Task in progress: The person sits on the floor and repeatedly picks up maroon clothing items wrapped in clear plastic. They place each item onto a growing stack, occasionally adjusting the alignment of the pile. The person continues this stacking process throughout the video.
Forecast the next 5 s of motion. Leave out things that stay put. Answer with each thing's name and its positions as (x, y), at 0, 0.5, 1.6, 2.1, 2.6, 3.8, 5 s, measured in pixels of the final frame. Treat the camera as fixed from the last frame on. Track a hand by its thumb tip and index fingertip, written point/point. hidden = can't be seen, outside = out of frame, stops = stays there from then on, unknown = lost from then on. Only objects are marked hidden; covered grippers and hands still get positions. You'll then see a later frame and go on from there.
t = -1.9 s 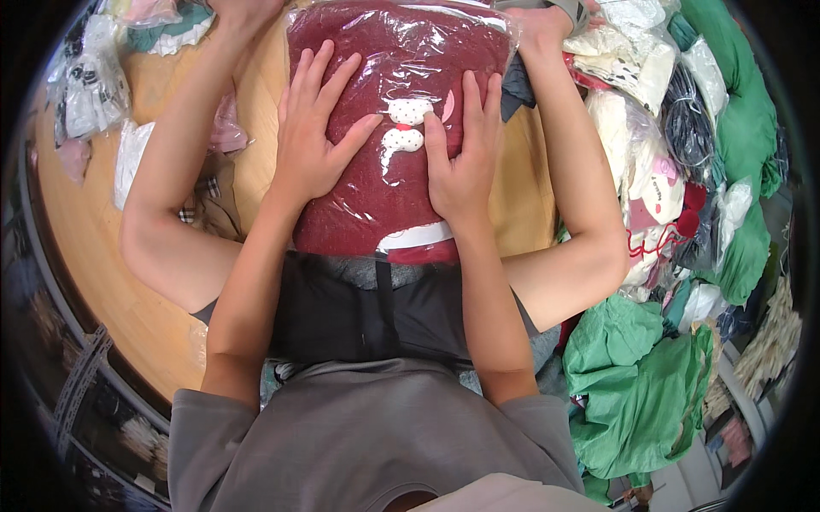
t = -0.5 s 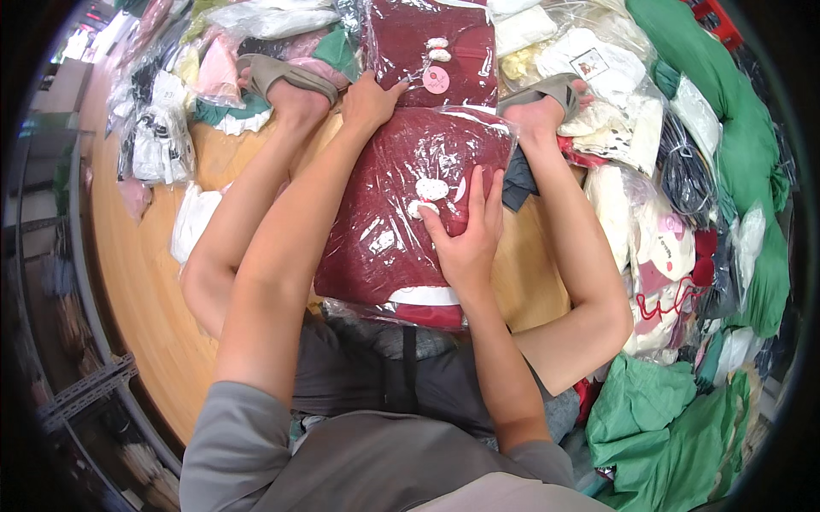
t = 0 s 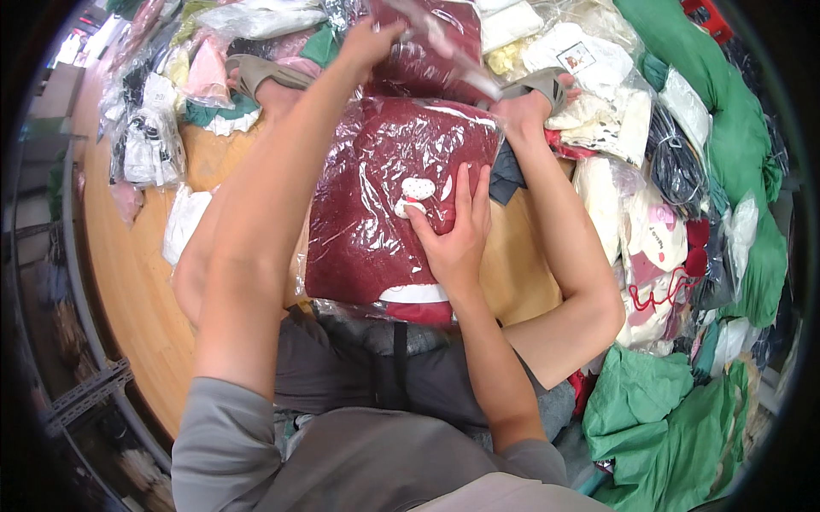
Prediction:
bagged maroon garment with bow and pink tag: (429, 49) (412, 223) (394, 212) (388, 216) (375, 217) hidden hidden
bagged maroon garment with bow and pink tag: hidden (409, 54) (409, 54) (409, 54) (388, 25) (367, 218) (398, 210)
left hand: (402, 23)/(394, 22) (339, 256)/(326, 218) (358, 198)/(334, 159) (338, 168)/(343, 158) (350, 172)/(343, 158) (343, 183)/(354, 167) (346, 242)/(332, 160)
right hand: (409, 210)/(465, 164) (417, 242)/(432, 202) (431, 211)/(457, 167) (445, 140)/(467, 108) (373, 77)/(415, 74) (291, 296)/(328, 286) (454, 213)/(496, 173)

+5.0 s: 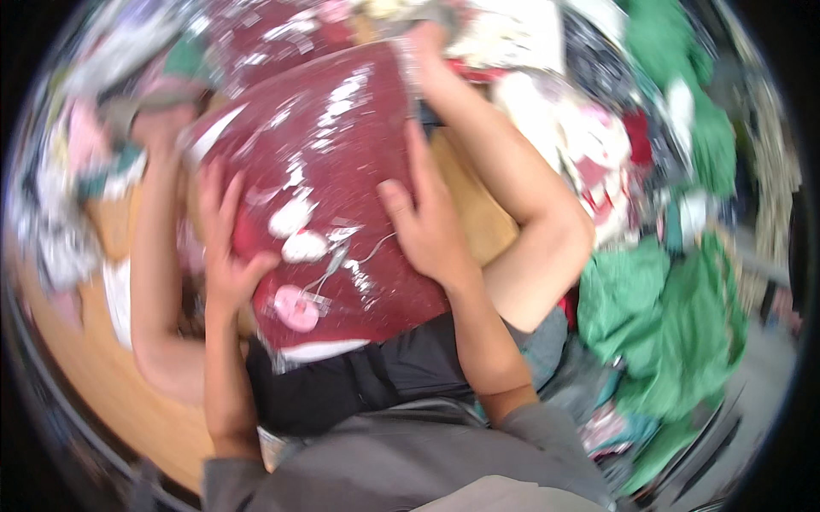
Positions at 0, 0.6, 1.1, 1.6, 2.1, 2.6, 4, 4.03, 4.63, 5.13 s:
bagged maroon garment with bow and pink tag: (320, 205) (306, 220) (322, 213) (324, 213) (316, 216) hidden hidden hidden hidden hidden
bagged maroon garment with bow and pink tag: (272, 38) (272, 38) (254, 17) outside (386, 171) (322, 217) (333, 217) (333, 218) (331, 214) (332, 200)
left hand: (279, 261)/(233, 176) (185, 199)/(203, 163) (234, 175)/(242, 171) (223, 178)/(236, 166) (236, 194)/(235, 158) (216, 198)/(230, 173) (241, 202)/(221, 169) (239, 203)/(218, 171) (279, 187)/(226, 124) (268, 170)/(233, 115)
right hand: (382, 185)/(415, 127) (360, 61)/(399, 6) (254, 86)/(247, 72) outside (346, 315)/(333, 283) (268, 355)/(252, 308) (412, 177)/(420, 146) (411, 178)/(421, 143) (373, 182)/(406, 112) (363, 168)/(399, 101)

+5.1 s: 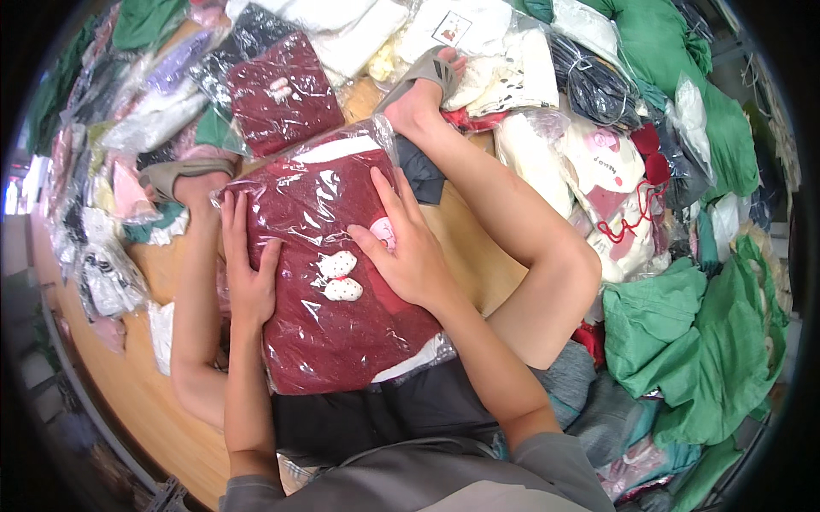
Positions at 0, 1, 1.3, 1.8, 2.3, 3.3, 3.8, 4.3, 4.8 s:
bagged maroon garment with bow and pink tag: (331, 262) (334, 248) (328, 247) (332, 259) (315, 283) hidden hidden hidden hidden
bagged maroon garment with white bow: (282, 95) (282, 95) (282, 95) (305, 101) (182, 72) (326, 279) (330, 267) (333, 262) (344, 267)
left hand: (277, 238)/(243, 194) (244, 117)/(237, 136) (245, 120)/(240, 137) (270, 102)/(268, 110) unknown
right hand: (352, 234)/(380, 168) (362, 297)/(397, 196) (363, 298)/(394, 196) (366, 294)/(400, 197) (357, 281)/(387, 196) (384, 245)/(395, 178) (352, 244)/(374, 174) (347, 227)/(368, 163) (376, 212)/(414, 175)

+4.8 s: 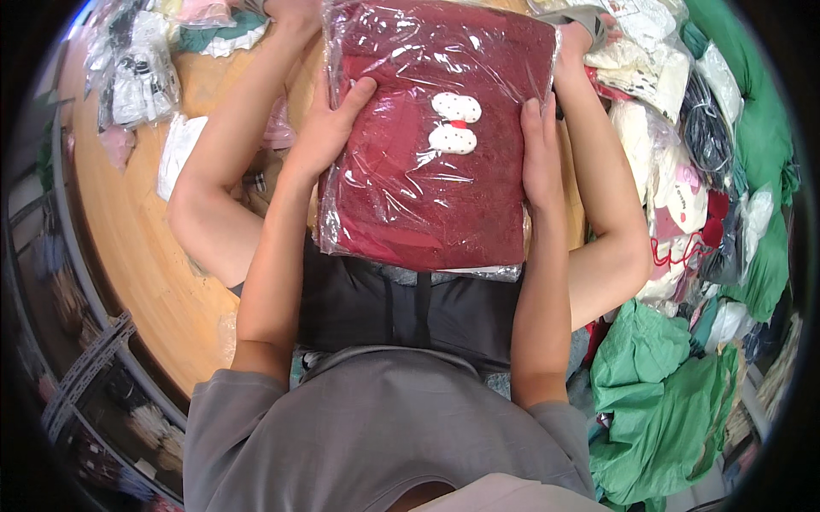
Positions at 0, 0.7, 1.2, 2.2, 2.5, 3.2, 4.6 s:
stack of maroon garments in clear plastic: (429, 160) (424, 171) (405, 144) (423, 134) (422, 134) (423, 151) (428, 144)
bagged maroon garment with white bow: (433, 138) (421, 153) (397, 135) (416, 129) (416, 132) (422, 160) (430, 132)
left hand: (373, 81)/(341, 58) (342, 68)/(361, 85) (293, 127)/(293, 119) (341, 92)/(361, 112) (339, 103)/(361, 124) (359, 132)/(370, 145) (370, 85)/(394, 108)
right hand: (518, 100)/(546, 93) (502, 81)/(518, 71) (492, 109)/(517, 90) (483, 107)/(502, 108) (488, 111)/(502, 101) (495, 134)/(498, 119) (509, 101)/(498, 101)

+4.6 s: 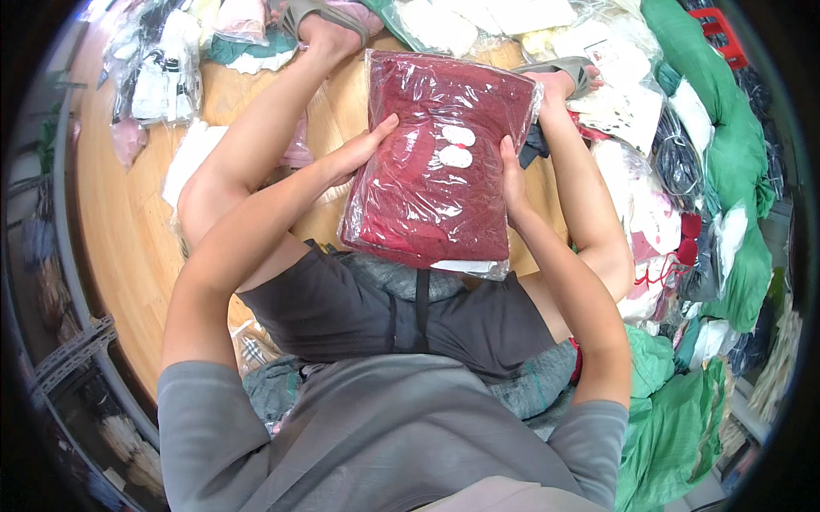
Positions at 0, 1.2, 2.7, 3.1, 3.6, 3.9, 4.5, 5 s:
bagged maroon garment with white bow: (436, 164) (437, 167) (420, 139) (418, 143) (429, 142) (434, 136) (443, 133) (454, 128)
left hand: (393, 115)/(406, 139) (372, 130)/(387, 137) (347, 86)/(366, 97) (340, 81)/(360, 86) (339, 79)/(363, 83) (315, 75)/(326, 75) (344, 124)/(338, 109) (382, 123)/(374, 92)
right hand: (507, 137)/(496, 139) (507, 155)/(494, 145) (512, 132)/(492, 139) (526, 122)/(508, 127) (533, 115)/(537, 109) (530, 121)/(529, 126) (523, 133)/(518, 140) (529, 133)/(525, 133)

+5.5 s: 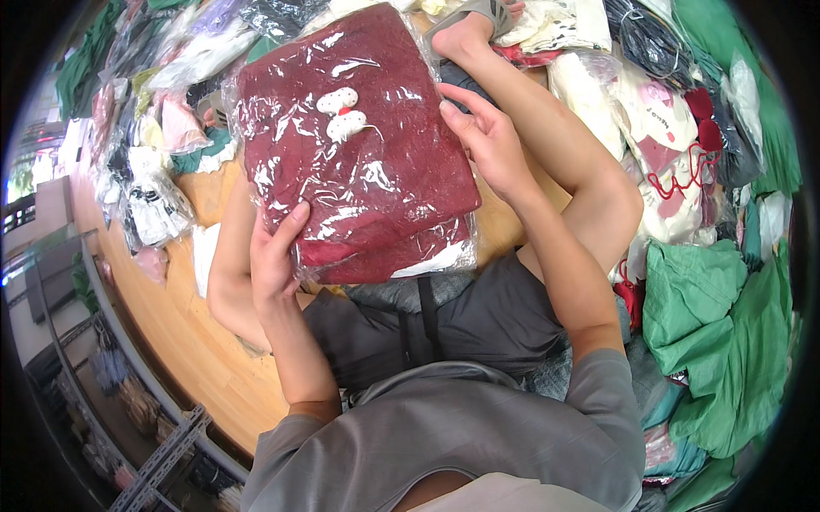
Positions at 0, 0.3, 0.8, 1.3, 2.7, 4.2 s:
bagged maroon garment with white bow: (352, 128) (340, 111) (247, 7) (314, 31) (331, 9) (332, 28)
left hand: (299, 207)/(289, 172) (268, 168)/(271, 147) outside (283, 44)/(274, 52) outside (279, 223)/(263, 197)
right hand: (440, 112)/(433, 92) (459, 96)/(429, 106) (426, 126)/(415, 120) (412, 158)/(410, 131) (418, 154)/(430, 128) (431, 137)/(448, 126)

